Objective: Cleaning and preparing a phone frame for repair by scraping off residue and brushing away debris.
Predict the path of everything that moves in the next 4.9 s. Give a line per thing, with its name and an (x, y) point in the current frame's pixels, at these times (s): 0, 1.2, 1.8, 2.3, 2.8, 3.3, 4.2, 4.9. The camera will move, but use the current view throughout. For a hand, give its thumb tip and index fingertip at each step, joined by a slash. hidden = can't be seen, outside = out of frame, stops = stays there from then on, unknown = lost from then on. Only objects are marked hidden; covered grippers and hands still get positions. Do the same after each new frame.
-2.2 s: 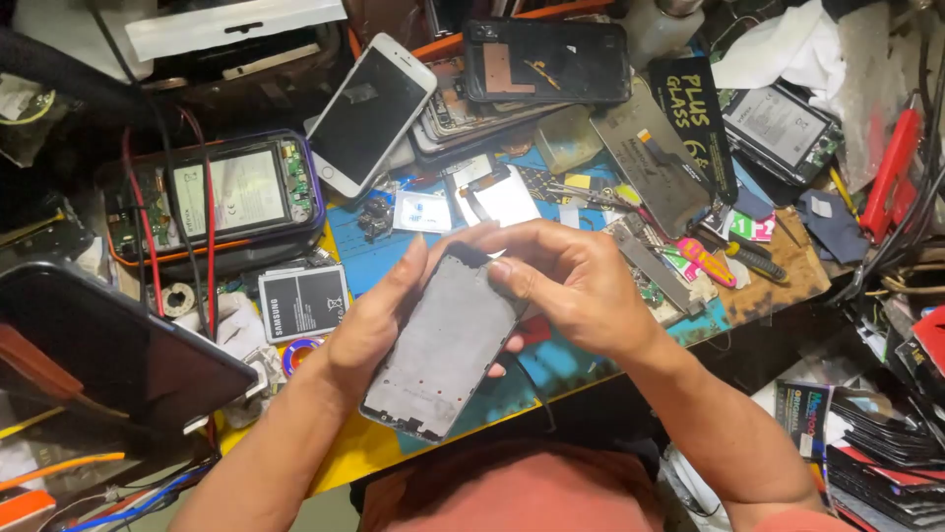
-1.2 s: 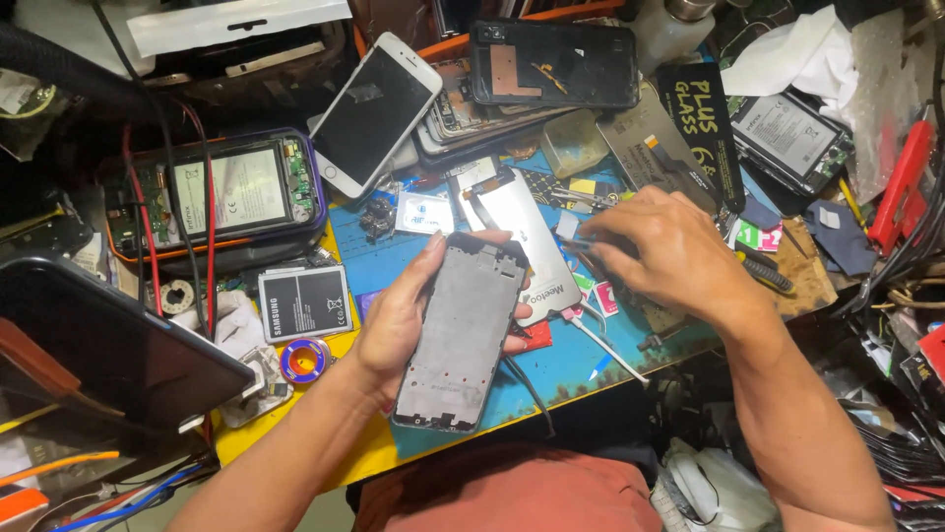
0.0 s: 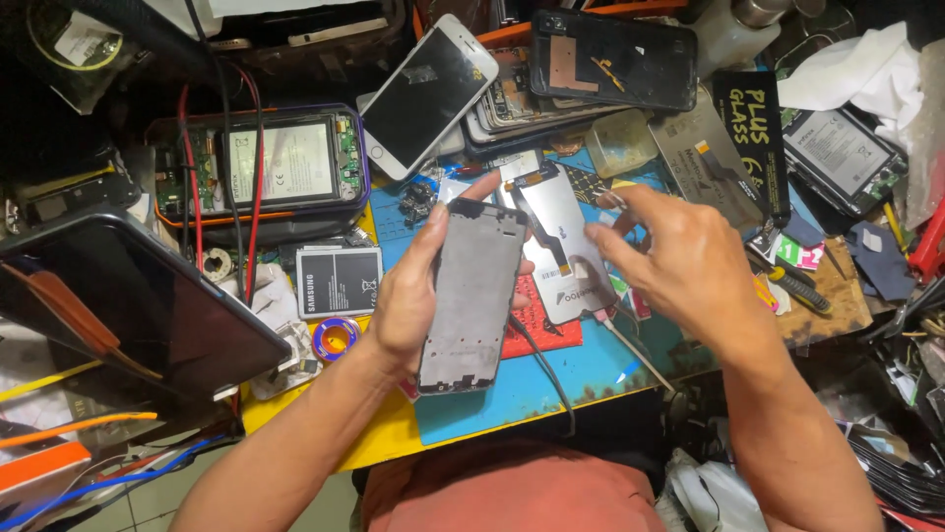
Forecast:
gray phone frame: (472, 299) (453, 290) (474, 299) (483, 307) (486, 308) (487, 312) (499, 344) (498, 341)
Meetoo replacement screen with flex cable: (560, 242) (560, 249) (615, 60) (615, 47) (613, 40) (607, 51) stops
metal tweezers: (623, 210) (619, 223) (697, 97) (708, 89) (677, 88) (643, 83) (574, 275) (561, 270)
left hand: (441, 206)/(497, 177) (393, 198)/(474, 163) (430, 209)/(500, 187) (450, 217)/(519, 202) (456, 219)/(521, 205) (461, 221)/(528, 211) (509, 256)/(563, 244) (512, 253)/(551, 235)
right hand: (595, 231)/(608, 206) (576, 233)/(581, 220) (643, 84)/(668, 98) (648, 82)/(663, 61) (617, 105)/(697, 19) (616, 105)/(629, 41) (571, 284)/(564, 272) (555, 273)/(551, 269)

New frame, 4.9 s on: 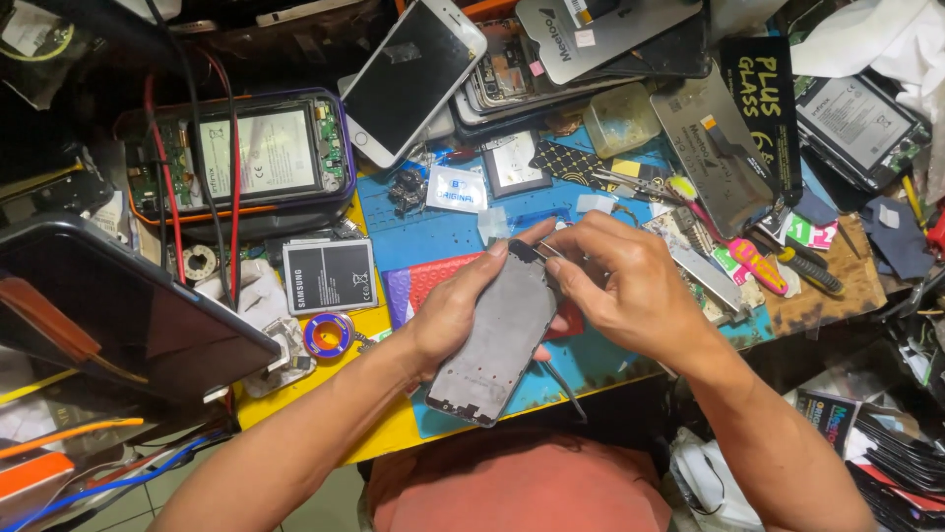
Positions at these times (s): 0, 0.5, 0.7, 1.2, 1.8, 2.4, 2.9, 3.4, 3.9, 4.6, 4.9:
gray phone frame: (496, 334) (497, 336) (496, 338) (505, 339) (503, 342) (493, 344) (499, 332) (457, 275) (467, 290) (500, 327) (501, 325)
metal tweezers: (561, 259) (548, 251) (546, 251) (578, 232) (543, 251) (519, 272) (579, 238) (537, 345) (566, 272) (607, 243) (607, 243)
flat silver cutter blade: (698, 269) (698, 269) (698, 269) (698, 269) (698, 269) (698, 269) (698, 269) (698, 269) (698, 269) (698, 269) (819, 258)
left hand: (508, 243)/(550, 222) (509, 242)/(550, 218) (508, 245)/(550, 217) (512, 255)/(561, 225) (522, 275)/(553, 258) (520, 267)/(540, 251) (499, 251)/(545, 210) (399, 190)/(463, 145) (421, 197)/(489, 168) (479, 231)/(544, 232) (480, 229)/(546, 231)
right hand: (555, 262)/(550, 258) (531, 252)/(530, 245) (528, 252)/(527, 247) (571, 228)/(566, 216) (541, 255)/(534, 239) (527, 250)/(525, 251) (582, 242)/(573, 217) (543, 360)/(543, 339) (556, 278)/(549, 253) (691, 255)/(690, 240) (729, 283)/(730, 253)

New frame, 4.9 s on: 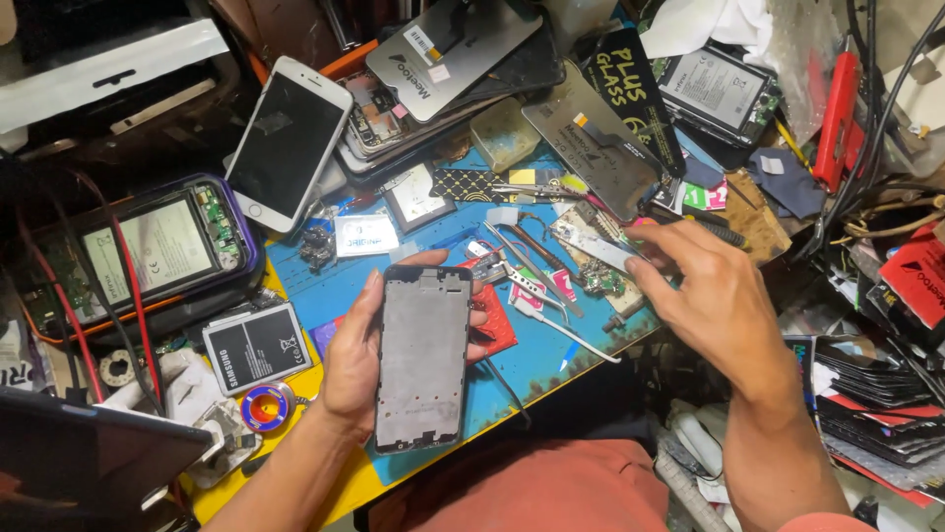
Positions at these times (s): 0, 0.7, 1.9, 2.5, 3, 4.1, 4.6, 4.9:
gray phone frame: (422, 358) (429, 354) (435, 359) (432, 360) (430, 360) (432, 360) (422, 349) (404, 341)
flat silver cutter blade: (605, 251) (412, 275) (265, 331) (291, 324) (285, 318) (323, 305) (306, 305) (204, 338)
left hand: (377, 272)/(447, 256) (385, 272)/(454, 248) (415, 301)/(453, 251) (417, 296)/(452, 249) (413, 297)/(450, 248) (418, 310)/(449, 258) (363, 294)/(435, 242) (336, 300)/(398, 224)
right hand: (635, 263)/(630, 233) (607, 245)/(604, 225) (417, 293)/(424, 288) (435, 288)/(443, 281) (428, 291)/(433, 285) (460, 280)/(463, 276) (484, 278)/(488, 267) (448, 274)/(448, 266)

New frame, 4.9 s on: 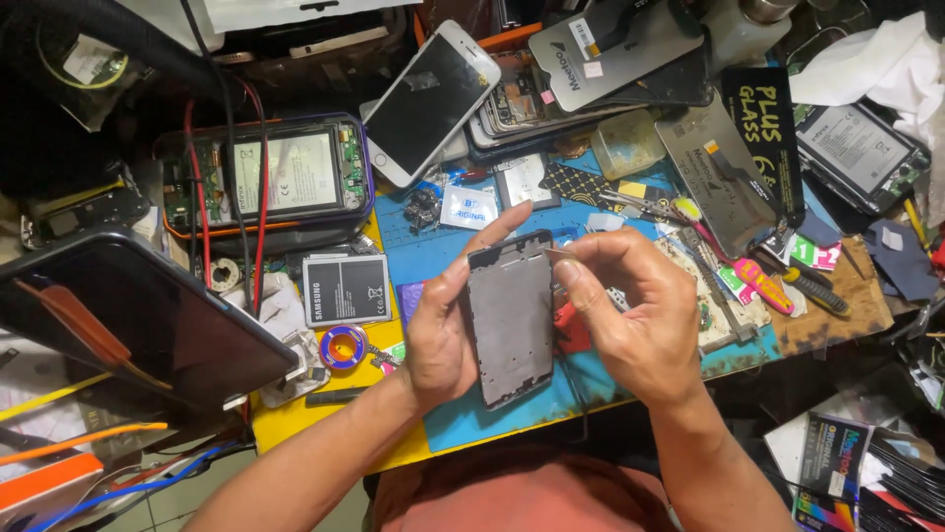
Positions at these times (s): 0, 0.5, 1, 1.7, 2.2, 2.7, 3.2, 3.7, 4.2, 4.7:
gray phone frame: (511, 319) (516, 324) (517, 325) (509, 326) (515, 329) (525, 350) (520, 354) (515, 339) stops
flat silver cutter blade: (558, 254) (545, 248) (540, 250) (504, 268) (544, 257) (583, 262) (546, 272) (613, 217) (528, 252) (518, 262)
left hand: (464, 263)/(527, 207) (467, 273)/(532, 225) (477, 285)/(537, 221) (473, 274)/(528, 224) (477, 274)/(547, 226) (493, 262)/(566, 254) (512, 265)/(581, 305) (482, 245)/(553, 235) (471, 248)/(532, 222) (509, 277)/(545, 229)
right hand: (566, 265)/(566, 258) (549, 252)/(557, 257) (546, 253)/(547, 255) (510, 277)/(511, 271) (546, 259)/(550, 256) (580, 257)/(563, 240) (549, 269)/(563, 273) (617, 207)/(611, 198) (533, 258)/(529, 246) (515, 269)/(524, 263)

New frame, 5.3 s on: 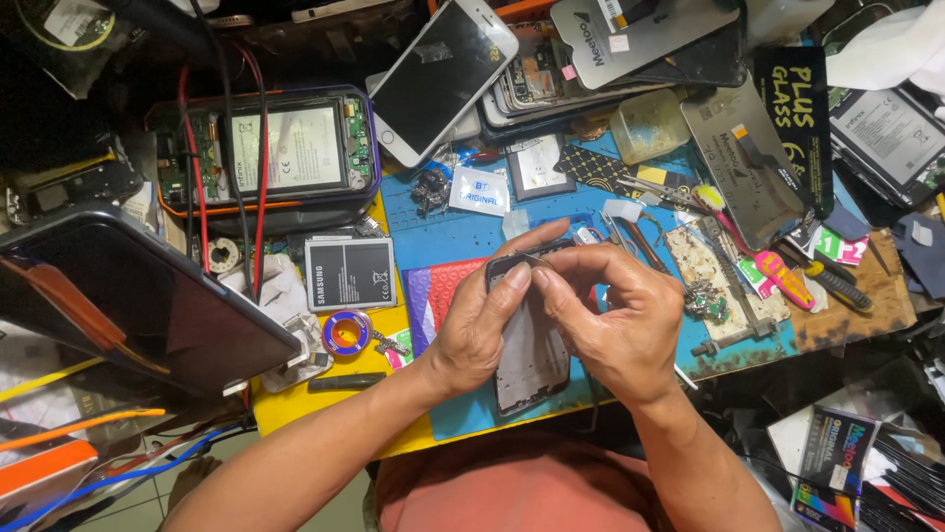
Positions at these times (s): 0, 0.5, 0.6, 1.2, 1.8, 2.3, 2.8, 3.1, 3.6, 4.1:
left hand: (526, 270)/(563, 222) (519, 260)/(558, 220) (516, 256)/(556, 221) (529, 264)/(558, 217) (531, 259)/(560, 224) (532, 261)/(552, 228) (523, 259)/(550, 223) (522, 258)/(549, 222) (528, 255)/(549, 225) (491, 246)/(545, 225)
right hand: (538, 269)/(546, 263) (538, 275)/(536, 257) (536, 277)/(538, 255) (541, 290)/(547, 279) (545, 277)/(547, 278) (550, 278)/(552, 276) (537, 278)/(541, 276) (538, 275)/(540, 273) (545, 277)/(545, 280) (554, 276)/(556, 276)

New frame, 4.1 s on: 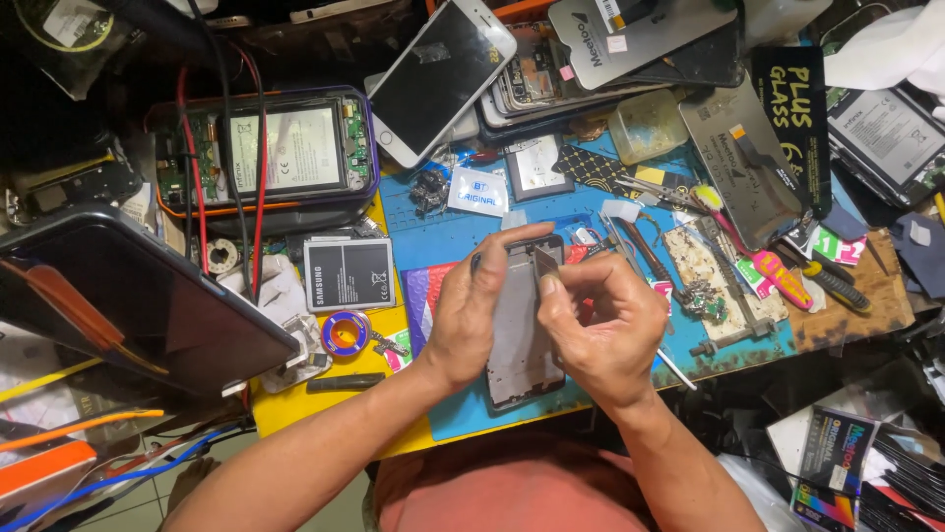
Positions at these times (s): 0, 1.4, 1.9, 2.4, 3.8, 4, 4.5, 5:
gray phone frame: (521, 324) (523, 340) (520, 339) (520, 339) (513, 333) (521, 328) (535, 304) (532, 304)
flat silver cutter blade: (545, 265) (574, 251) (578, 262) (528, 254) (504, 284) (517, 254) (535, 219) (528, 220)
left hand: (491, 247)/(545, 225) (500, 239)/(555, 244) (495, 235)/(561, 244) (499, 234)/(565, 230) (493, 226)/(557, 215) (499, 221)/(565, 208) (514, 195)/(581, 187) (512, 197)/(578, 190)
right hand: (554, 277)/(556, 277) (582, 249)/(576, 244) (584, 266)/(572, 253) (545, 264)/(539, 249) (528, 284)/(509, 279) (541, 258)/(534, 252) (562, 224)/(549, 223) (556, 228)/(543, 224)

